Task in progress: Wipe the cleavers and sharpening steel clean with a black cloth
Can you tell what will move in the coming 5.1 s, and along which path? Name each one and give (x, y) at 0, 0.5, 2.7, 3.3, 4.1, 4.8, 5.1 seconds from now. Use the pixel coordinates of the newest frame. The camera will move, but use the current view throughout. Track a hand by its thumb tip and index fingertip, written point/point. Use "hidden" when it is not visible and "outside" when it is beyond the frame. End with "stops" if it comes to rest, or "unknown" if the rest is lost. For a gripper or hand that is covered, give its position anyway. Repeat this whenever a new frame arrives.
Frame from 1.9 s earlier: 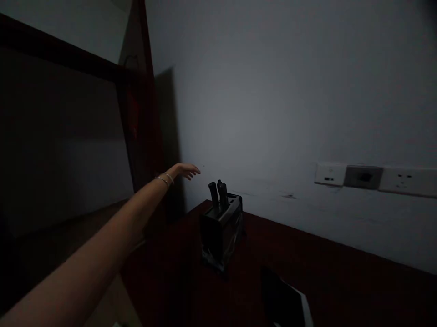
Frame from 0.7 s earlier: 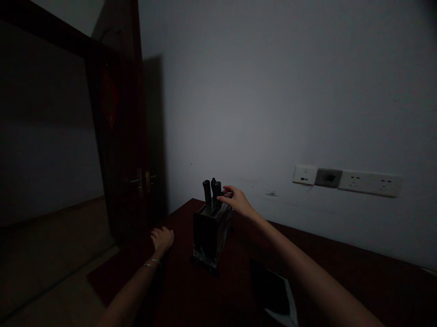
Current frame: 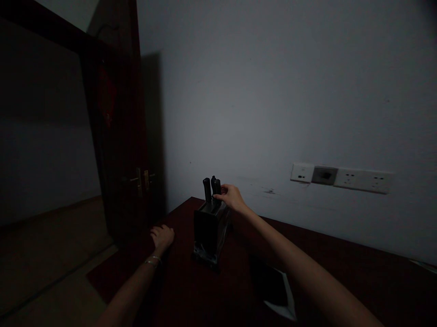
steel cleaver with black handle: (218, 189) (218, 182) (348, 241) (344, 283) (343, 267) (335, 251) (330, 245)
left hand: (170, 230)/(161, 228) (170, 229)/(162, 228) (233, 311)/(221, 311) (328, 266)/(357, 318) (345, 276)/(356, 309) (340, 268)/(342, 294) (335, 260)/(341, 290)
right hand: (215, 195)/(216, 191) (214, 181)/(217, 178) (365, 239)/(353, 225) (385, 320)/(370, 299) outside/(342, 319) outside/(335, 311) outside

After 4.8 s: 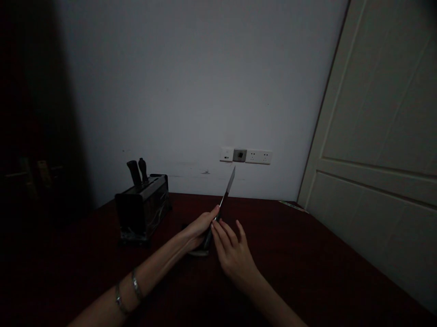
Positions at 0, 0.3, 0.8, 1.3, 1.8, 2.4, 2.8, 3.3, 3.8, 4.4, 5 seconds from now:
steel cleaver with black handle: (225, 199) (221, 196) (211, 200) (211, 207) (207, 209) (208, 213) (206, 213) (211, 215) (211, 220) (206, 206) (212, 201)
black cloth with white underside: (198, 251) (198, 251) (198, 251) (196, 254) (223, 237) (254, 220) (260, 191) (245, 186) (214, 195) (206, 225) (205, 222)
left hand: (219, 206)/(220, 221) (216, 201)/(218, 218) (202, 207)/(202, 223) (200, 215)/(196, 228) (196, 218)/(191, 230) (195, 220)/(193, 231) (194, 220)/(190, 230) (199, 222)/(196, 233) (201, 225)/(198, 239) (198, 224)/(196, 241) (200, 226)/(199, 248)
right hand: (219, 246)/(207, 229) (231, 258)/(221, 239) (209, 245)/(211, 238) (201, 245)/(202, 235) (231, 229)/(232, 225) (261, 205)/(262, 205) (275, 179)/(266, 178) (248, 178)/(255, 167) (216, 194)/(216, 177) (212, 224)/(199, 213) (208, 222)/(198, 209)

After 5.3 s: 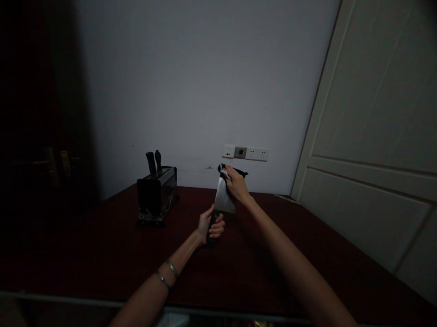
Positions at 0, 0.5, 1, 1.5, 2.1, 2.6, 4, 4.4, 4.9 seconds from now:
steel cleaver with black handle: (223, 197) (223, 197) (224, 198) (223, 197) (221, 196) (221, 197) (222, 186) (221, 184) (221, 196)
black cloth with white underside: (230, 172) (230, 173) (230, 172) (232, 174) (231, 183) (232, 178) (224, 196) (222, 193) (227, 172)
right hand: (225, 176)/(221, 169) (222, 178)/(220, 170) (224, 178)/(221, 169) (226, 181)/(222, 171) (227, 191)/(221, 179) (229, 186)/(222, 175) (223, 205)/(213, 194) (220, 200)/(211, 190) (223, 178)/(217, 170)

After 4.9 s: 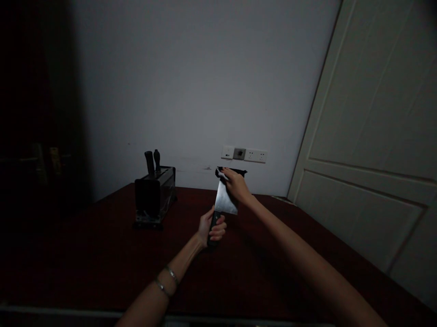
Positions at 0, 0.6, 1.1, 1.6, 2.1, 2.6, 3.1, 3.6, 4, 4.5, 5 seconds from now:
black cloth with white underside: (229, 174) (231, 179) (236, 181) (229, 189) (229, 201) (234, 197) (237, 190) (229, 190) (228, 190) (229, 183) (229, 191)
right hand: (225, 179)/(219, 171) (228, 186)/(220, 177) (235, 187)/(226, 178) (228, 195)/(219, 185) (230, 210)/(218, 199) (236, 206)/(225, 195) (236, 196)/(226, 188) (231, 201)/(218, 193) (230, 200)/(216, 192) (234, 191)/(219, 185) (234, 202)/(218, 195)

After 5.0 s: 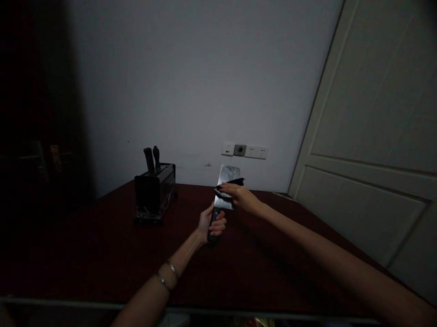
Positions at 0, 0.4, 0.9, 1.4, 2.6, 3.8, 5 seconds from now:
black cloth with white underside: (229, 187) (228, 184) (235, 169) (233, 174) (237, 182) stops
right hand: (234, 199)/(218, 192) (232, 194)/(217, 185) (235, 179)/(222, 167) (233, 183)/(222, 173) (239, 192)/(226, 180) (238, 199)/(222, 189) (227, 196)/(219, 192)

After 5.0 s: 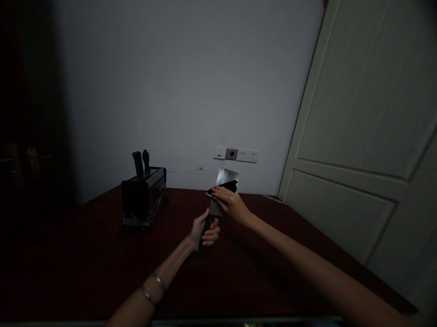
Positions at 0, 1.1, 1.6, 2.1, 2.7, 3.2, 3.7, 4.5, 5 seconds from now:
steel cleaver with black handle: (220, 197) (218, 201) (221, 201) (223, 201) (222, 200) (214, 195) (216, 191) (209, 189) (214, 191)
black cloth with white underside: (223, 189) (224, 176) (227, 173) (236, 175) (240, 178) (229, 200) (219, 199) (230, 209) (229, 226)
left hand: (210, 209)/(210, 227) (210, 210)/(211, 227) (212, 211)/(212, 228) (212, 211)/(212, 228) (211, 210)/(210, 228) (205, 207)/(204, 222) (205, 207)/(206, 223) (200, 201)/(203, 218) (204, 204)/(208, 221)
right hand: (216, 200)/(208, 196) (217, 181)/(212, 177) (221, 174)/(217, 170) (230, 177)/(226, 173) (233, 183)/(229, 178) (224, 212)/(217, 205) (214, 213)/(205, 209) (232, 211)/(226, 206) (222, 228)/(218, 229)

